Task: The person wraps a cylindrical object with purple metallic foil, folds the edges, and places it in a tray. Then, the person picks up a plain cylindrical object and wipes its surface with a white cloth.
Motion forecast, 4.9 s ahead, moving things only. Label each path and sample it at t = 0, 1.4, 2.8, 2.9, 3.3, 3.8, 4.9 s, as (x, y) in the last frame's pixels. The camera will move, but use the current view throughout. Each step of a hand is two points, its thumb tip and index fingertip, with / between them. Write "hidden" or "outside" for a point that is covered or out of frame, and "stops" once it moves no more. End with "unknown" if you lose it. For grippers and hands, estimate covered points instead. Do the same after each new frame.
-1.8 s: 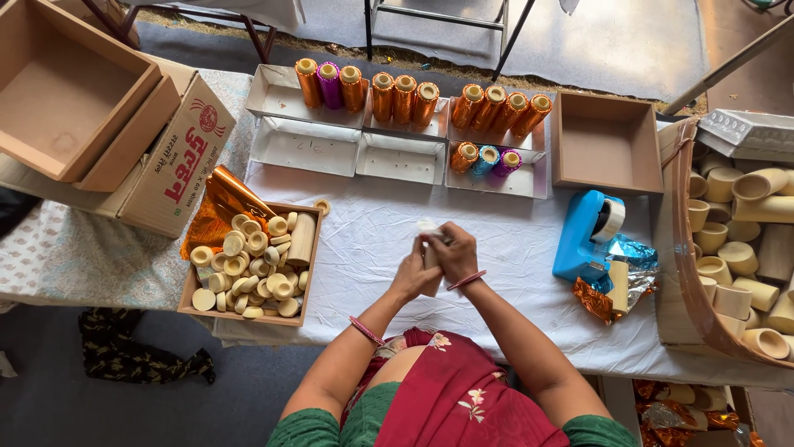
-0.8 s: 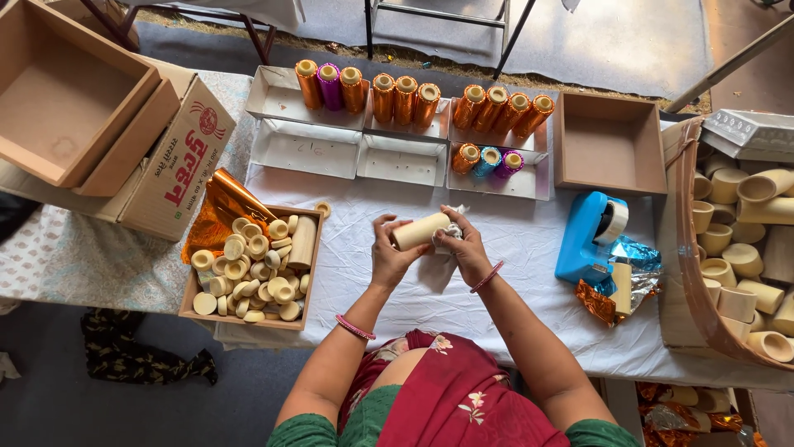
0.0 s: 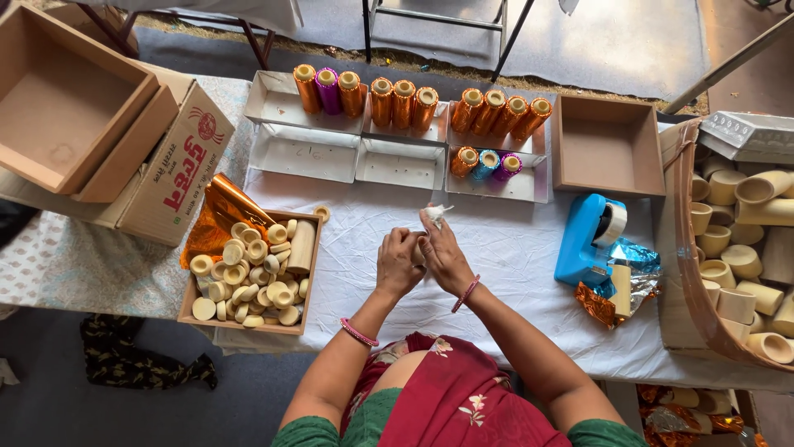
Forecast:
plain wooden cylinder: (418, 253) (415, 250) (430, 242) (430, 245) (430, 248) (439, 252) (425, 251)
white wiping cloth: (434, 223) (434, 235) (458, 230) (451, 232) (462, 228) (468, 228) (436, 240)
left hand: (424, 261)/(424, 234) (416, 231)/(415, 234) (440, 259)/(420, 233) (442, 260)/(427, 227) (433, 243)/(439, 235) (442, 252)/(443, 239) (411, 233)/(428, 232)
right hand: (426, 235)/(427, 208) (415, 262)/(419, 224) (441, 241)/(447, 221) (436, 246)/(442, 224) (445, 239)/(449, 220) (455, 220)/(445, 214) (418, 264)/(410, 245)

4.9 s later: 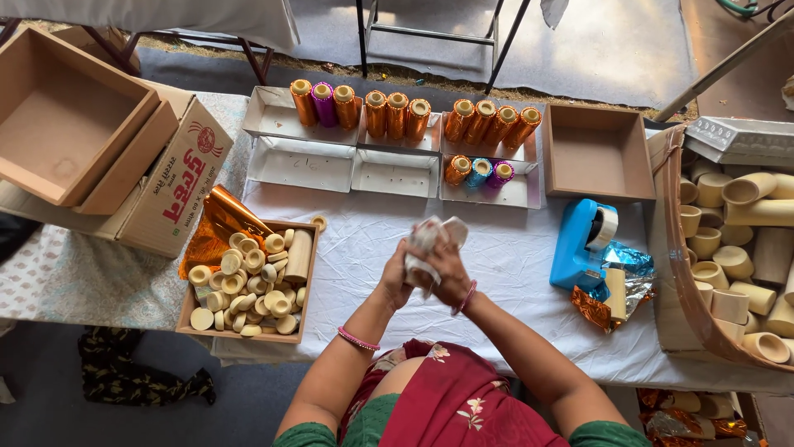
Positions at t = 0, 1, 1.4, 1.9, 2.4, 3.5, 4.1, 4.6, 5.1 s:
plain wooden cylinder: (421, 258) (415, 258) (407, 241) (421, 242) (432, 253) (429, 254) (414, 271) (415, 276) hidden
white wiping cloth: (431, 246) (426, 242) (417, 258) (435, 265) (443, 235) (448, 253) (426, 255) (442, 251) (416, 270)
left hand: (406, 241)/(423, 239) (403, 237)/(426, 241) (395, 229)/(398, 218) (417, 247)/(397, 232) (435, 272)/(426, 242) (439, 266)/(428, 238) (407, 257)/(424, 261) (408, 259)/(420, 264) (405, 258)/(418, 265)
right hand: (413, 270)/(404, 252) (410, 275)/(401, 260) (414, 270)/(409, 247) (452, 237)/(436, 234) (439, 233)/(432, 226) (445, 232)/(436, 231) (415, 271)/(410, 247) (422, 271)/(417, 256) (429, 256)/(424, 243)

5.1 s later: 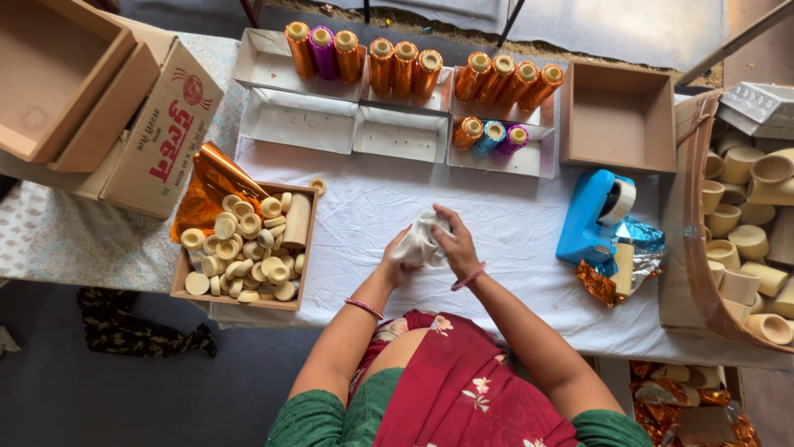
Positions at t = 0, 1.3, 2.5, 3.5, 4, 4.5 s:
plain wooden cylinder: hidden (427, 238) (429, 255) (435, 235) (431, 232) (425, 242)
white wiping cloth: (423, 240) (438, 220) (433, 231) (419, 239) (417, 236) (431, 222)
left hand: (411, 226)/(424, 233) (419, 222)/(433, 229) (423, 236)/(434, 248) (418, 232)/(429, 239) stops
right hand: (438, 225)/(433, 211) (437, 232)/(431, 217) (434, 242)/(428, 227) (428, 250)/(417, 235) (433, 237)/(425, 222) (432, 235)/(424, 221)

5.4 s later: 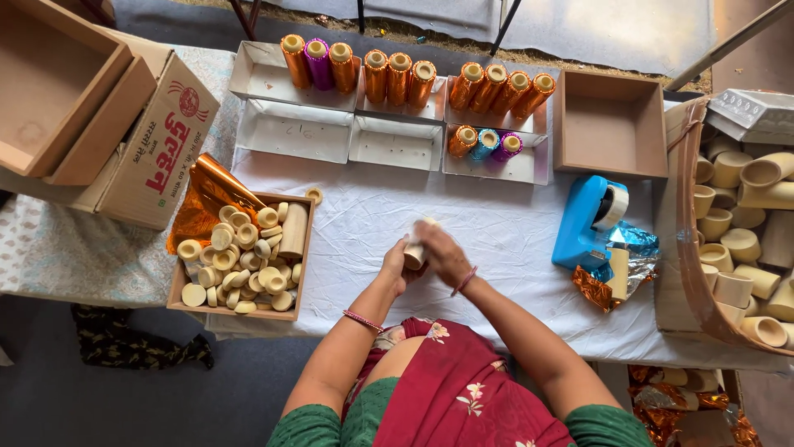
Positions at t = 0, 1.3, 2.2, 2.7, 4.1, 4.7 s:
plain wooden cylinder: (418, 247) (419, 248) (420, 247) (423, 238) (430, 234) (426, 220)
white wiping cloth: (423, 230) (430, 228) (427, 230) (428, 244) (445, 251) (434, 250)
left hand: (406, 234)/(418, 241) (406, 237)/(420, 246) (407, 237)/(420, 243) (400, 237)/(415, 242) (426, 245)/(420, 219) (435, 217)/(419, 204)
right hand: (422, 250)/(412, 236) (428, 248)/(420, 235) (427, 249)/(418, 238) (419, 250)/(413, 239) (441, 212)/(429, 210) (452, 220)/(440, 209)

